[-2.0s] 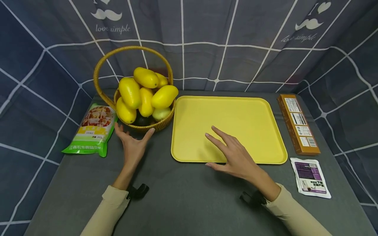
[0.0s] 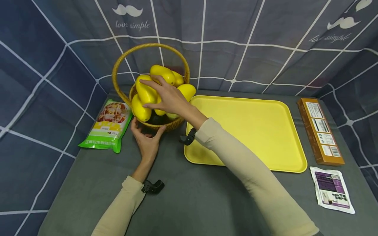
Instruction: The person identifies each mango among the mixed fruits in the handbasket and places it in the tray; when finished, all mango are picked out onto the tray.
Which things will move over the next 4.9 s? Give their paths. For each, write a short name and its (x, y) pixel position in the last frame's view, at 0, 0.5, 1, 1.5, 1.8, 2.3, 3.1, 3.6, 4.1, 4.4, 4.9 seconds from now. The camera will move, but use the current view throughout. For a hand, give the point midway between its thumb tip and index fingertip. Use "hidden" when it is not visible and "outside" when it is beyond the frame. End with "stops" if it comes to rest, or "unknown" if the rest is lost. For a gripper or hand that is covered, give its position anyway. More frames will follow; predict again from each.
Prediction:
yellow mango: (146, 90) (146, 90) (146, 89) (157, 92) (178, 92) (206, 100) (209, 108) (206, 110) stops
right hand: (139, 93) (138, 93) (139, 93) (152, 97) (174, 97) (202, 104) (205, 110) (199, 111) (197, 112) (197, 112) (190, 101)

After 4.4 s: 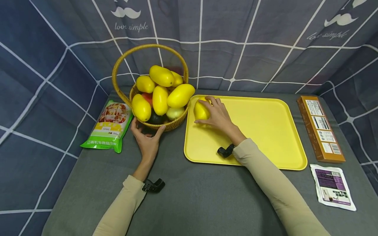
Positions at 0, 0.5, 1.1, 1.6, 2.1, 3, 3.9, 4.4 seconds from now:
yellow mango: (181, 96) (181, 96) (178, 96) (179, 96) (184, 98) (208, 105) (227, 112) (225, 112)
right hand: (196, 111) (188, 101) (176, 95) (175, 95) (181, 98) (206, 106) (224, 112) (223, 112)

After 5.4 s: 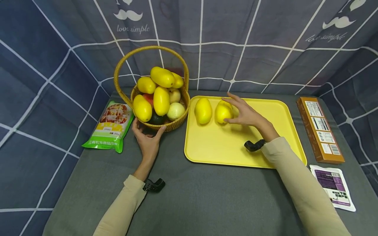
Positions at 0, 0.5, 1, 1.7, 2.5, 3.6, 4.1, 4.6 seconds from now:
yellow mango: (162, 77) (162, 77) (162, 77) (161, 76) (160, 78) (175, 95) (193, 110) (199, 128)
right hand: (222, 109) (198, 102) (169, 90) (157, 80) (156, 81) (171, 103) (188, 118) (195, 136)

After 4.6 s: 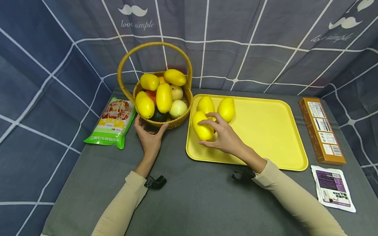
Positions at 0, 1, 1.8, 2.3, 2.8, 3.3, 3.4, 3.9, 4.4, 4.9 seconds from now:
yellow mango: (203, 126) (203, 137) stops
right hand: (198, 134) (196, 146) (195, 145) (194, 144) (193, 144) (180, 120) (175, 115) (161, 98) (156, 101) (156, 101)

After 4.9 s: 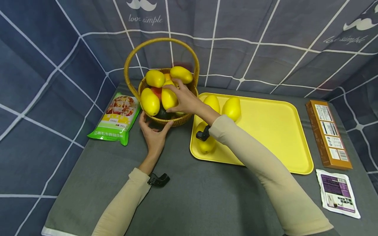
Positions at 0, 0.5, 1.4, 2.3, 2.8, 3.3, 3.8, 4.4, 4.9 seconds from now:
yellow mango: (169, 96) (175, 94) (199, 96) (252, 97) (256, 113) (252, 112) (252, 112) (249, 112) (248, 111)
right hand: (162, 98) (168, 96) (195, 101) (248, 100) (252, 112) (248, 112) (247, 111) (245, 110) (219, 102)

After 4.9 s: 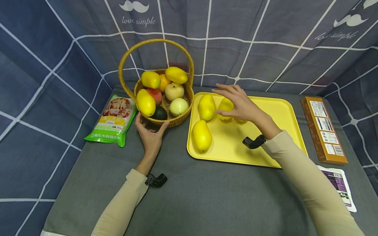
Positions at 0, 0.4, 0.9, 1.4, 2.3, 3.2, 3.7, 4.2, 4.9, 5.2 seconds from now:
yellow mango: (146, 102) (146, 102) (146, 102) (145, 102) (157, 99) (184, 97) (207, 96) (241, 96) (266, 106) (264, 109)
right hand: (214, 101) (173, 106) (148, 105) (140, 106) (155, 104) (183, 103) (207, 103) (242, 103) (266, 110) (265, 111)

